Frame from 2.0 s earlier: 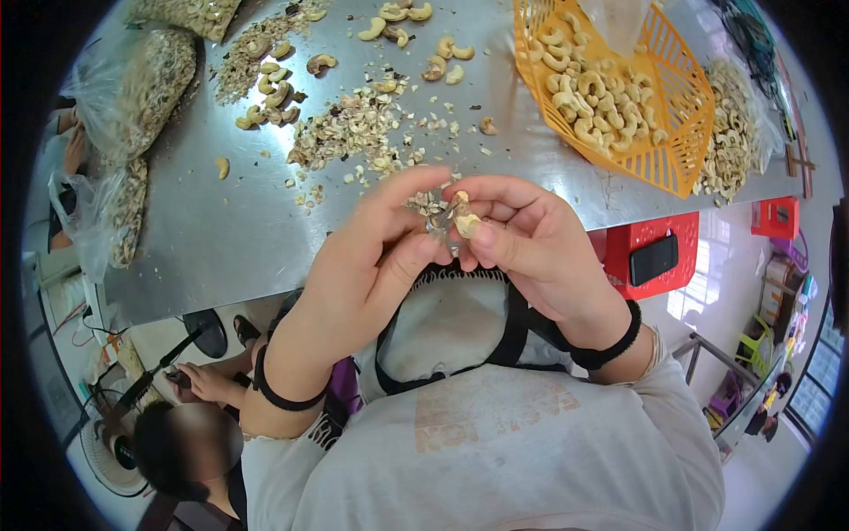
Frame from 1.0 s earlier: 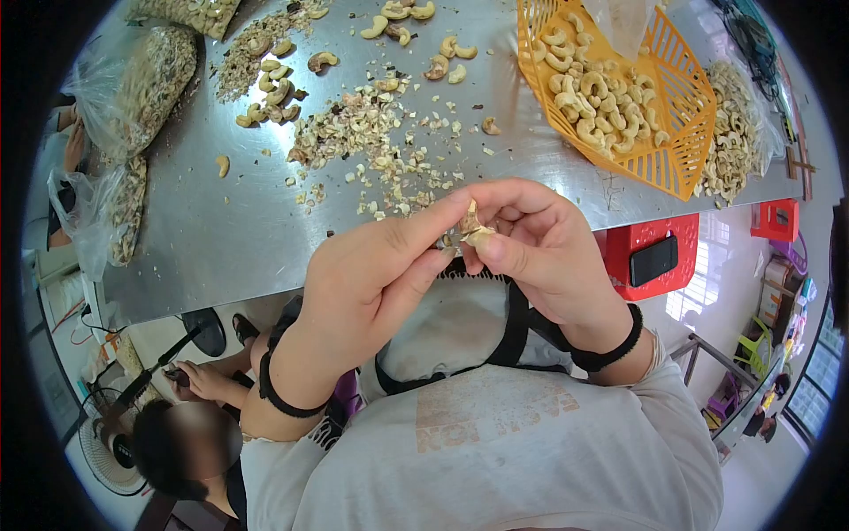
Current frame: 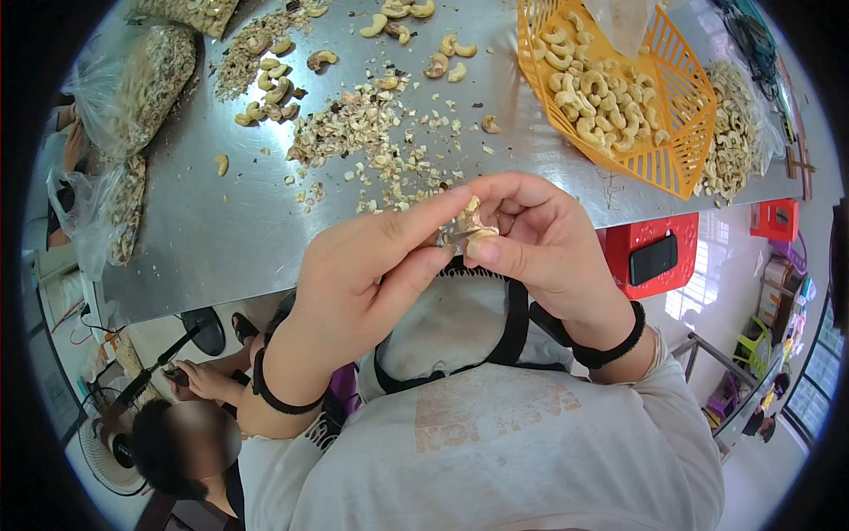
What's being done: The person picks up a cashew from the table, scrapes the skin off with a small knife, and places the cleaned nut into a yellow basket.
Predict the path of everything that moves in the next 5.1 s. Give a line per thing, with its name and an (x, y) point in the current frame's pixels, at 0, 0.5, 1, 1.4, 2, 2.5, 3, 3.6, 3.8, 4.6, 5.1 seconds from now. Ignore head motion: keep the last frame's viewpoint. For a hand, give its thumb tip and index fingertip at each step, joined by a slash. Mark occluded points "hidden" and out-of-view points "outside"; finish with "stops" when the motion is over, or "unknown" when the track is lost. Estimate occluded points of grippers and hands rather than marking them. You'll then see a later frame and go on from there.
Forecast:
small knife with wooden handle: (450, 239) (446, 250) (442, 241) (448, 265) (452, 263) (448, 262) (445, 241) (440, 259) (442, 265) (440, 259) (439, 256)
cashew nut: (475, 227) (473, 236) (471, 229) (477, 246) (476, 229) (479, 230) (473, 213) (472, 235) (470, 246) (466, 244) (469, 233)
left hand: (433, 254)/(457, 192) (431, 265)/(457, 216) (429, 254)/(453, 198) (440, 283)/(469, 218) (442, 283)/(474, 241) (439, 279)/(469, 226) (439, 258)/(453, 209) (434, 273)/(443, 181) (438, 283)/(451, 191) (429, 260)/(456, 206) (429, 271)/(442, 194)
right hand: (481, 246)/(462, 193) (468, 267)/(467, 212) (468, 264)/(477, 206) (464, 280)/(477, 213) (456, 281)/(474, 208) (469, 268)/(468, 201) (456, 251)/(472, 186) (478, 266)/(463, 198) (483, 281)/(468, 211) (465, 269)/(456, 213) (474, 266)/(459, 202)

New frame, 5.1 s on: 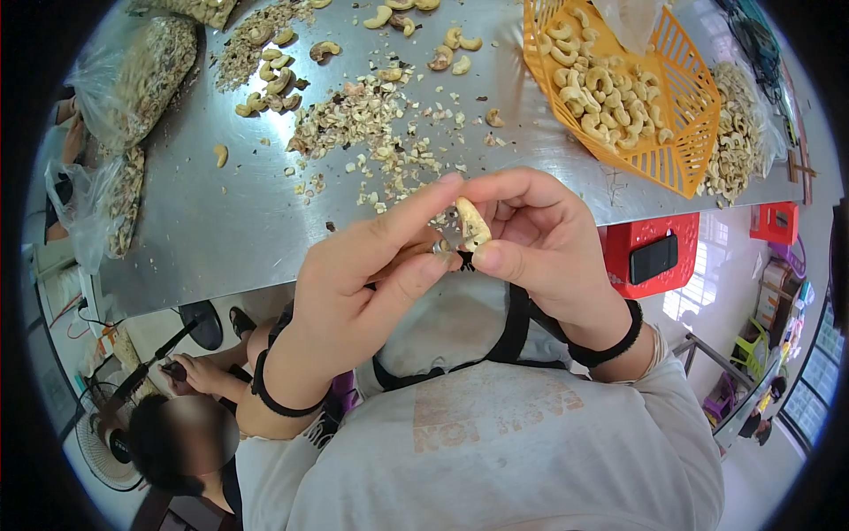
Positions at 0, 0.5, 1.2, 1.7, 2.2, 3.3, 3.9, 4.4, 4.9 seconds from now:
small knife with wooden handle: (442, 248) (447, 268) (435, 221) (447, 232) (442, 226) stops
cashew nut: (472, 224) (477, 246) (470, 226) (470, 230) (464, 208) (477, 212) (478, 217) (473, 214) (471, 217)
left hand: (431, 264)/(446, 184) (437, 285)/(463, 205) (422, 240)/(435, 179) (431, 249)/(453, 183) (428, 252)/(442, 183) (433, 249)/(459, 183) (427, 246)/(460, 198) (434, 243)/(458, 185) (434, 241)/(459, 185)
right hand: (477, 258)/(463, 193) (477, 287)/(474, 214) (474, 254)/(457, 197) (483, 249)/(465, 192) (501, 217)/(462, 194) (490, 229)/(459, 201) (482, 238)/(459, 208) (485, 233)/(463, 204) (480, 242)/(454, 209)

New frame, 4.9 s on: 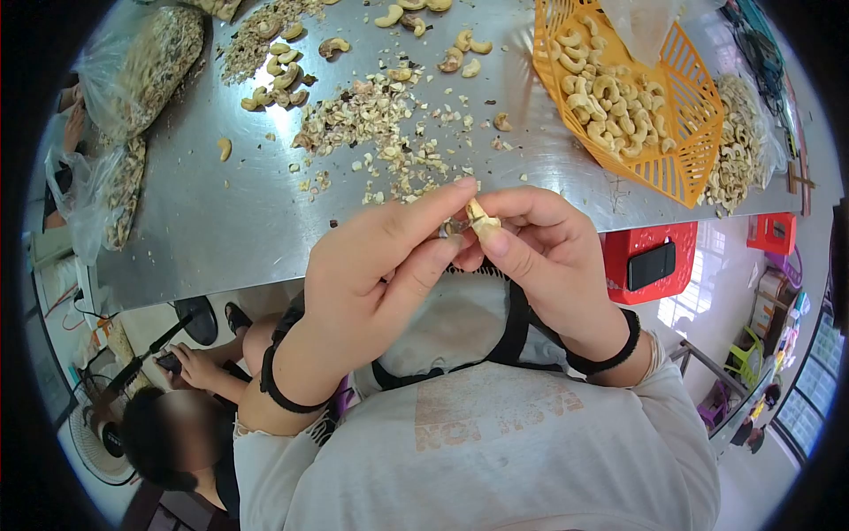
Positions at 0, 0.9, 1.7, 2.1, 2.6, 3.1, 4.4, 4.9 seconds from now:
small knife with wooden handle: (450, 230) (448, 228) (448, 227) (404, 186) (222, 106) (275, 42) hidden outside
cashew nut: (482, 220) (478, 224) (481, 225) (560, 162) hidden hidden hidden hidden
left hand: (444, 243)/(473, 188) (436, 241)/(463, 186) (440, 246)/(465, 190) (392, 202)/(416, 167) (243, 96)/(252, 79) (283, 51)/(275, 35) unknown
right hand: (490, 245)/(465, 212) (494, 245)/(470, 212) (476, 240)/(475, 209) (544, 184)/(553, 145) (686, 119)/(705, 98) (581, 169)/(595, 143) (628, 247)/(628, 227) (596, 224)/(597, 204)

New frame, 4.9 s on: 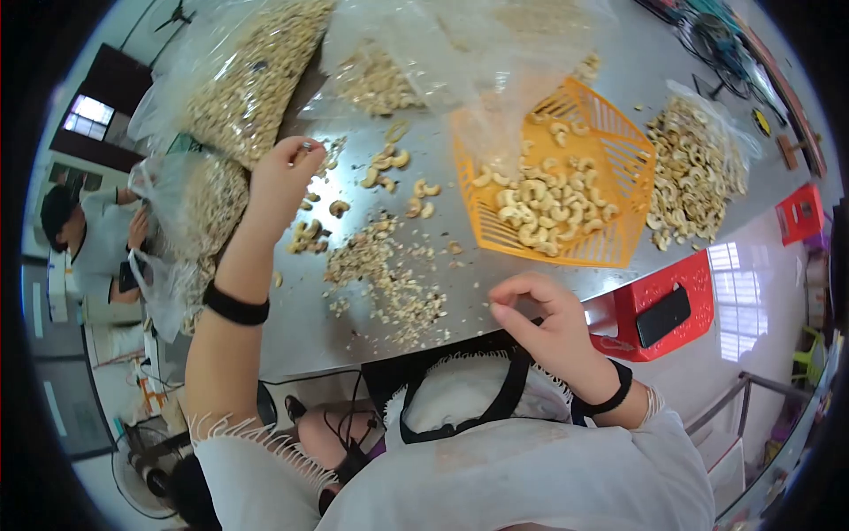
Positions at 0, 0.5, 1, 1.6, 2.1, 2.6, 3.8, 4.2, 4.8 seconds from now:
small knife with wooden handle: (305, 150) (362, 172) (391, 279) (410, 319) (414, 348) hidden (410, 356) (408, 350) (407, 338)
cashew nut with skin patches: hidden hidden (420, 298) (431, 325) (427, 333) (428, 312) (428, 348) (423, 340) (425, 333)
left hand: (320, 152)/(319, 154) (373, 181)/(365, 169) (411, 293)/(414, 273) (408, 336)/(412, 295) (409, 359)/(419, 309) (418, 336)/(427, 305) (402, 373)/(422, 327) (403, 361)/(418, 314) (410, 349)/(425, 317)
right hand: (499, 312)/(498, 298) (484, 325)/(483, 311) (435, 330)/(435, 301) (428, 350)/(432, 307) (427, 361)/(432, 311) (421, 339)/(429, 299) (419, 387)/(420, 327) (413, 371)/(422, 325) (410, 359)/(427, 323)

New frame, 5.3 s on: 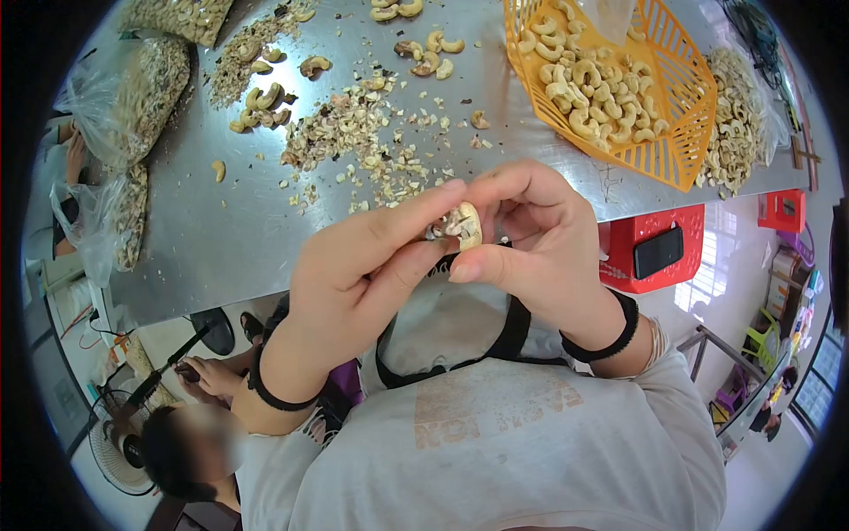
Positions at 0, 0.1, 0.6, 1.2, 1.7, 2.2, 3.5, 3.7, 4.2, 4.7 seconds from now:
small knife with wooden handle: (435, 232) (431, 233) (442, 239) (438, 228) (436, 219) (444, 223) (426, 215) (430, 227) hidden hidden
cashew nut with skin patches: (467, 226) (467, 222) (469, 217) (459, 206) (460, 193) (466, 199) (459, 206) (458, 206) (456, 210) (464, 161)
left hand: (430, 246)/(454, 187) (423, 255)/(444, 184) (434, 255)/(455, 185) (432, 232)/(454, 187) (430, 237)/(442, 177) (437, 244)/(458, 180) (422, 237)/(443, 182) (430, 242)/(447, 176) (424, 230)/(450, 179) (394, 204)/(404, 168)
right hand: (455, 267)/(470, 208) (452, 266)/(468, 204) (467, 260)/(465, 194) (474, 222)/(456, 177) (483, 200)/(457, 164) (481, 212)/(463, 172) (476, 223)/(462, 178) (472, 225)/(458, 176) (455, 238)/(454, 185) (454, 185)/(461, 150)

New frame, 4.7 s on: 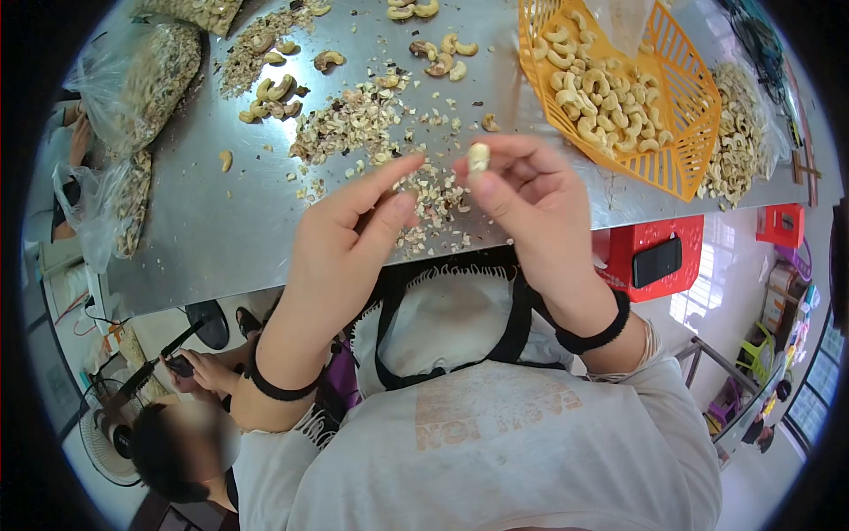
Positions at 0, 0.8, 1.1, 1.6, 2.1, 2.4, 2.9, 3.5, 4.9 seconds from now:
small knife with wooden handle: hidden (319, 103) (299, 219) (426, 232) (441, 260) (438, 262) (439, 263) hidden (402, 224)
cashew nut with skin patches: (478, 161) (507, 188) (498, 193) (461, 226) (467, 246) (472, 244) (473, 246) (480, 245) (453, 235)
left hand: (406, 201)/(416, 166) (348, 119)/(360, 123) (330, 174)/(342, 177) (413, 244)/(441, 190) (429, 275)/(460, 210) (430, 280)/(458, 214) (428, 280)/(452, 214) (431, 277)/(470, 236) (425, 235)/(439, 217)
right hand: (468, 184)/(475, 151) (514, 196)/(511, 172) (499, 203)/(498, 178) (457, 258)/(465, 206) (452, 284)/(473, 228) (454, 281)/(471, 222) (468, 278)/(464, 211) (469, 280)/(470, 214) (455, 258)/(462, 220)

